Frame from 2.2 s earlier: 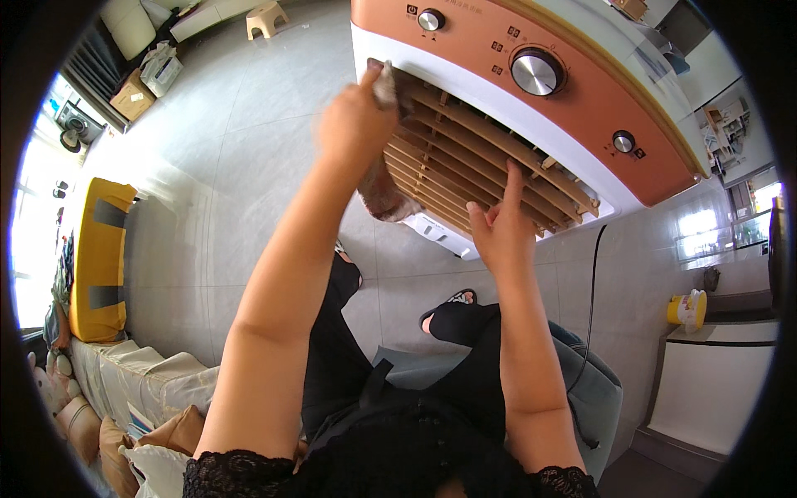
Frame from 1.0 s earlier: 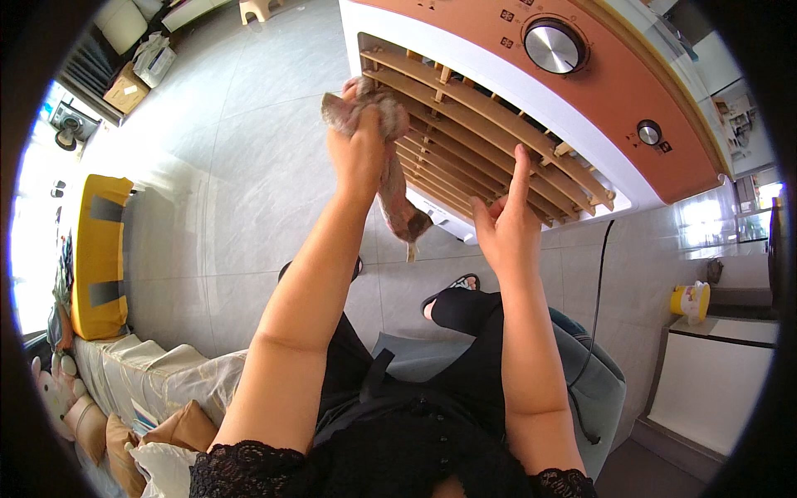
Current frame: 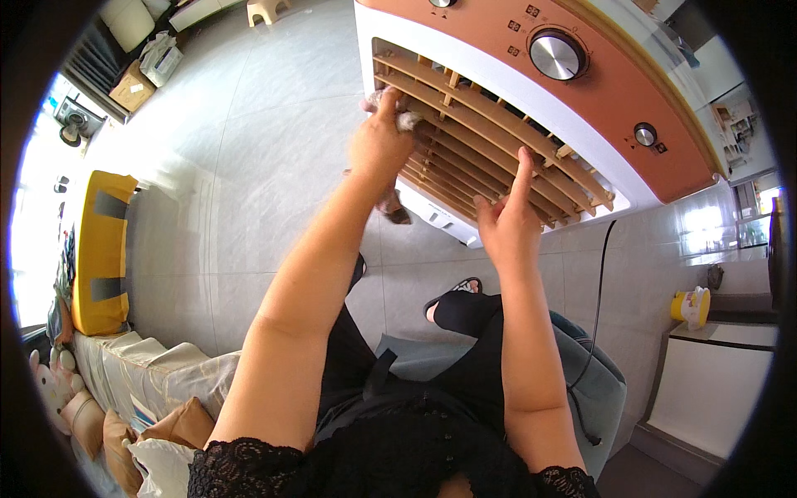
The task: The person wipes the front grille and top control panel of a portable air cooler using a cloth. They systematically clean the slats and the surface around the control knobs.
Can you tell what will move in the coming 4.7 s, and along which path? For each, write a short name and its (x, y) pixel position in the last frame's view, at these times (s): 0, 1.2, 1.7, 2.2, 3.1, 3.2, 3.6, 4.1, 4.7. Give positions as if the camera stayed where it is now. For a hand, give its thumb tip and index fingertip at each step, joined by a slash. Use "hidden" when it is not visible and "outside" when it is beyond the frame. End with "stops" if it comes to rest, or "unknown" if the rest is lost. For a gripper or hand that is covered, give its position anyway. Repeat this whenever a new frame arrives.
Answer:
pink and grey cleaning cloth: (405, 124) (452, 196) (415, 149) (392, 137) (460, 149) (481, 176) (526, 202) (516, 227) (549, 239)
left hand: (412, 129)/(402, 95) (467, 163)/(471, 123) (390, 92)/(411, 84) (374, 79)/(394, 77) (457, 107)/(484, 115) (478, 126)/(506, 136) (514, 149)/(534, 158) (512, 176)/(535, 176) (548, 195)/(567, 197)
right hand: (483, 202)/(528, 152) (481, 202)/(522, 148) (488, 206)/(525, 149) (485, 205)/(524, 151) (475, 203)/(517, 149) (474, 197)/(517, 150) (515, 224)/(544, 192) (543, 232)/(561, 212) (558, 240)/(562, 221)

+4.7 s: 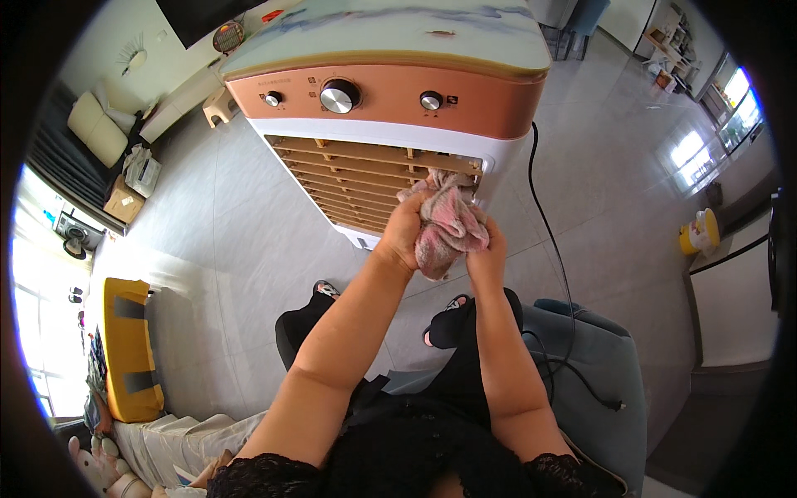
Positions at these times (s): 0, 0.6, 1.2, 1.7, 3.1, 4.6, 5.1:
pink and grey cleaning cloth: (448, 224) (471, 223) (386, 190) (350, 194) (380, 204) (345, 227) (357, 249)
left hand: (430, 189)/(450, 183) (466, 217)/(475, 201) (381, 208)/(370, 169) (341, 185)/(337, 165) (381, 189)/(375, 164) (322, 207)/(318, 191) (333, 201)/(327, 180)
right hand: (464, 223)/(465, 205) (488, 216)/(479, 198) (429, 219)/(433, 206) (410, 228)/(412, 218) (443, 229)/(444, 220) (384, 273)/(389, 262) (380, 259)/(382, 250)

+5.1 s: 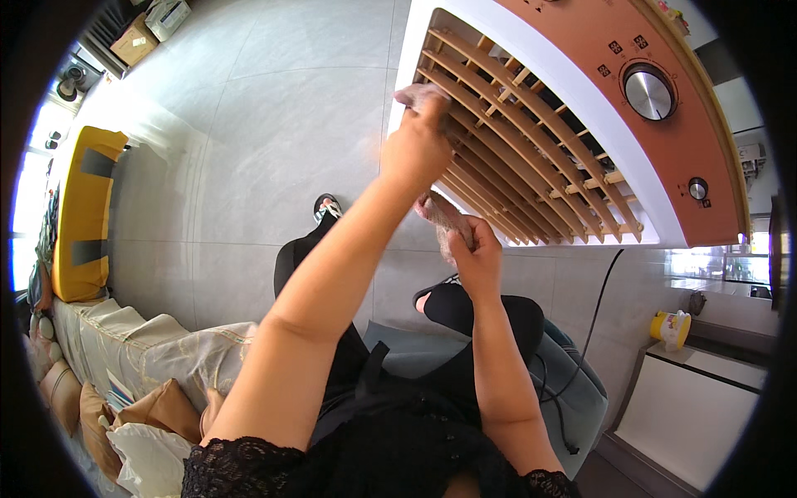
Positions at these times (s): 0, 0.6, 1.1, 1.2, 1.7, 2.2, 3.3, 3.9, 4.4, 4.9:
pink and grey cleaning cloth: (436, 209) (465, 187) (476, 216) (478, 222) (521, 208) (503, 236) (535, 233) (562, 234) (493, 217) (443, 192)
left hand: (437, 138)/(440, 107) (460, 181)/(467, 150) (473, 165)/(460, 127) (480, 178)/(474, 140) (513, 216)/(523, 178) (507, 209)/(516, 170) (535, 227)/(542, 189) (545, 253)/(566, 227) (485, 188)/(503, 153) (426, 148)/(422, 113)
right hand: (456, 233)/(459, 222) (474, 236)/(477, 228) (497, 242)/(501, 236) (494, 243)/(496, 236) (497, 245)/(498, 240) (506, 253)/(507, 245) (518, 265)/(519, 259) (524, 262)/(522, 258) (495, 236)/(501, 229) (478, 233)/(483, 228)

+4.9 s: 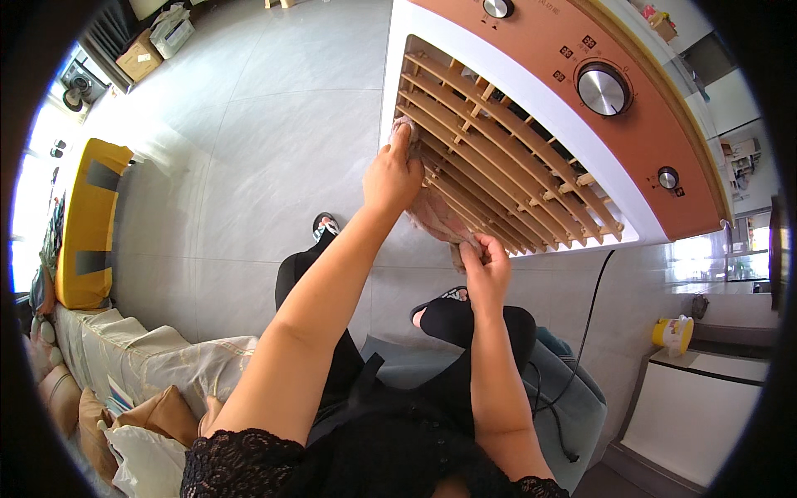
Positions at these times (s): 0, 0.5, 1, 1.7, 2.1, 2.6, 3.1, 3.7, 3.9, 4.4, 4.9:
pink and grey cleaning cloth: (430, 207) (421, 219) (450, 219) (422, 217) (446, 245) (457, 253) (494, 238) (482, 242) (508, 246) (474, 273) (472, 262)
left hand: (413, 166)/(408, 133) (417, 164)/(417, 127) (434, 185)/(435, 148) (406, 165)/(405, 131) (445, 197)/(452, 163) (463, 206)/(472, 174) (491, 222)/(486, 181) (491, 216)/(498, 186) (507, 227)/(513, 183) (498, 226)/(512, 198) (505, 214)/(521, 187)
right hand: (464, 244)/(469, 240) (443, 249)/(447, 242) (474, 229)/(476, 224) (458, 258)/(461, 254) (465, 263)/(468, 258) (475, 272)/(479, 268) (488, 276)/(489, 272) (482, 281)/(483, 276) stops

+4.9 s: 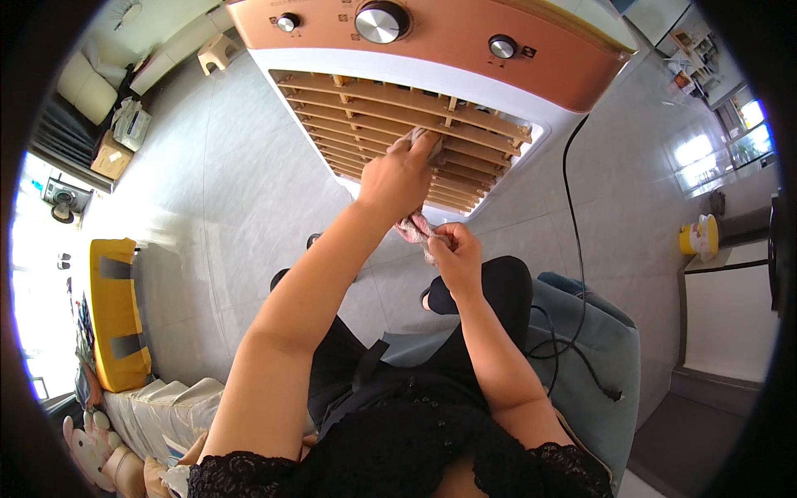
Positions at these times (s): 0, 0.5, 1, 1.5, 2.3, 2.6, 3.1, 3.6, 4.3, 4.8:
pink and grey cleaning cloth: (415, 224) (456, 208) (461, 194) (438, 230) (375, 204) (362, 195) (340, 209) (345, 201) (383, 224) (419, 194)
left hand: (423, 169)/(428, 139) (455, 191)/(447, 164) (472, 205)/(471, 170) (427, 202)/(437, 167) (344, 172)/(324, 163) (346, 158)/(336, 139) (336, 163)/(330, 138) (331, 164)/(324, 136) (378, 191)/(375, 160) (430, 190)/(418, 161)
right hand: (432, 240)/(433, 236) (452, 243)/(454, 239) (454, 243)/(455, 239) (451, 245)/(453, 239) (425, 240)/(428, 236) (384, 226)/(388, 222) (383, 235)/(388, 232) (393, 237)/(395, 235) (396, 251)/(399, 246) (400, 252)/(404, 248)

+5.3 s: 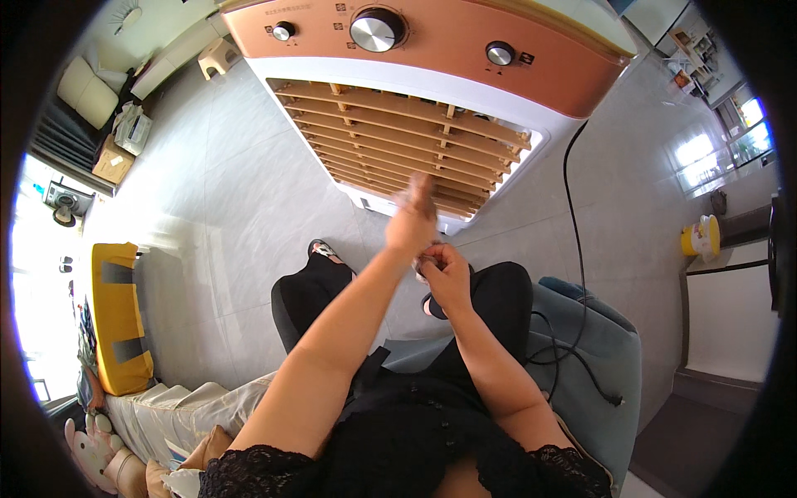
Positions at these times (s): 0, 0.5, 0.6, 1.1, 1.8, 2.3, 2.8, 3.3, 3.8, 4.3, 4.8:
pink and grey cleaning cloth: (426, 205) (469, 206) (460, 214) (449, 221) (449, 224) (456, 219) (456, 222) (444, 227) (426, 230) (443, 198) (450, 200)
left hand: (427, 210)/(419, 176) (458, 212)/(452, 182) (451, 212)/(451, 181) (438, 188)/(427, 185) (424, 180)/(432, 194) (455, 195)/(438, 186) (453, 199)/(445, 189) (429, 179)/(422, 171) (427, 197)/(429, 189) (478, 205)/(467, 189) (477, 211)/(482, 190)
right hand: (423, 261)/(425, 258) (441, 263)/(443, 260) (441, 264)/(444, 260) (457, 260)/(459, 256) (456, 261)/(457, 256) (447, 262)/(449, 257) (446, 266)/(447, 260) (441, 266)/(442, 260) (431, 271)/(432, 266) stops

